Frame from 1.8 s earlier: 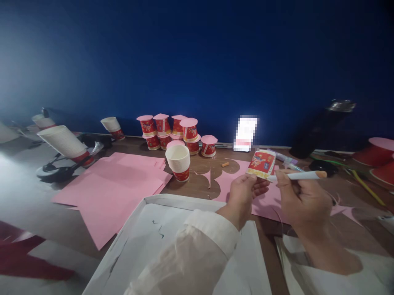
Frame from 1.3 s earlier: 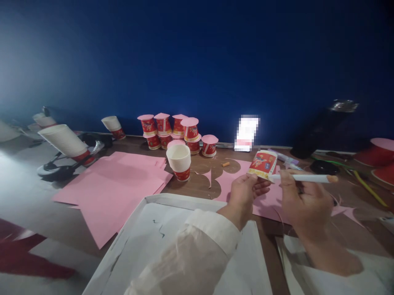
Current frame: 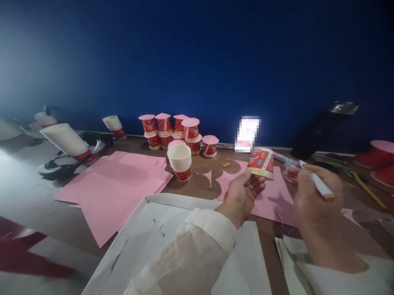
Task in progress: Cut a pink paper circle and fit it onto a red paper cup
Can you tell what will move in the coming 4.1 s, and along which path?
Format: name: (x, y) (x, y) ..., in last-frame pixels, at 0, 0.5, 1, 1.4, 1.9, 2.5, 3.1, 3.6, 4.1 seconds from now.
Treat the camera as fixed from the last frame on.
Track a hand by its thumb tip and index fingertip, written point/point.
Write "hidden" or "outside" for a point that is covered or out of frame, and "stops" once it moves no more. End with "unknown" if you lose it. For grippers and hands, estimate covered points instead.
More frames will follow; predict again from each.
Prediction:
red paper cup with yellow rim: (261, 163) (280, 173) (273, 168) (264, 167) stops
white marker with orange end: (316, 180) (305, 175) (305, 177) (293, 183) (295, 181) (295, 180) (298, 180) (302, 180) (299, 180)
left hand: (249, 172)/(254, 172) (262, 179)/(270, 181) (272, 179)/(272, 183) (268, 175)/(266, 181) (270, 176)/(267, 181) (268, 175)/(267, 182) (267, 173)/(266, 182) (266, 172)/(265, 180) (263, 175)/(264, 179)
right hand: (297, 167)/(298, 165) (285, 164)/(280, 167) (294, 165)/(297, 167) (280, 177)/(271, 175) (279, 175)/(273, 174) (279, 174)/(275, 173) (281, 175)/(278, 174) stops

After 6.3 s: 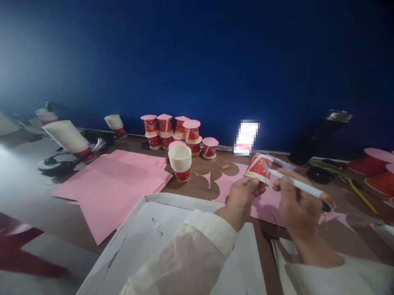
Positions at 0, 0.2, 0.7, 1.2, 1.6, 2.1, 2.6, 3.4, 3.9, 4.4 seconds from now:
white marker with orange end: (298, 184) (285, 185) (289, 183) (293, 183) (292, 183) (295, 183) (299, 182) (295, 182) (297, 183) hidden
left hand: (265, 176)/(261, 180) (266, 177)/(263, 182) (265, 178)/(264, 182) (267, 180)/(266, 184) (267, 180)/(265, 184) (266, 176)/(264, 183) (265, 175)/(263, 182) (264, 174)/(261, 181) (263, 174)/(262, 181) (257, 173)/(258, 175)
right hand: (285, 177)/(278, 171) (272, 180)/(265, 175) (275, 179)/(269, 175) (277, 178)/(270, 176) (277, 178)/(271, 177) (280, 178)/(273, 177) stops

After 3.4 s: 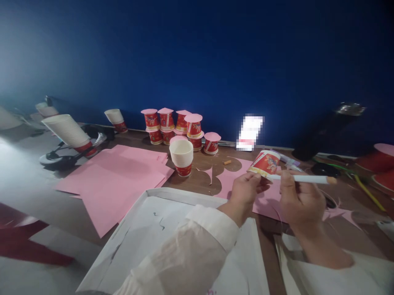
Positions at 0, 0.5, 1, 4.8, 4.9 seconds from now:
red paper cup with yellow rim: (265, 164) (265, 164) (263, 161) (249, 172) (249, 172)
left hand: (268, 169)/(265, 177) (267, 170)/(265, 176) (261, 168)/(262, 171) (242, 166)/(244, 164) (243, 166)/(244, 164)

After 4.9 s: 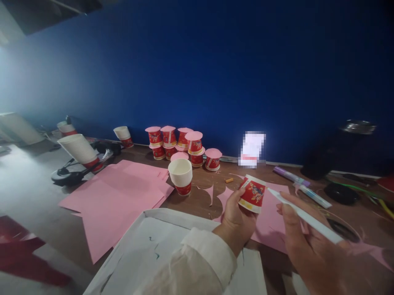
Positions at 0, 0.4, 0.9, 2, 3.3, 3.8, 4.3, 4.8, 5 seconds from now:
white marker with orange end: (307, 217) (307, 218) (297, 215) (289, 215) (289, 213) (291, 213) stops
left hand: (244, 188)/(246, 185) (248, 190)/(250, 185) (249, 191)/(251, 186) (251, 191)/(254, 187) stops
right hand: (283, 210)/(280, 196) (283, 209)/(279, 197) (275, 206)/(271, 199) (267, 206)/(265, 200) (269, 206)/(265, 200) (270, 205)/(266, 198) (271, 204)/(268, 199) stops

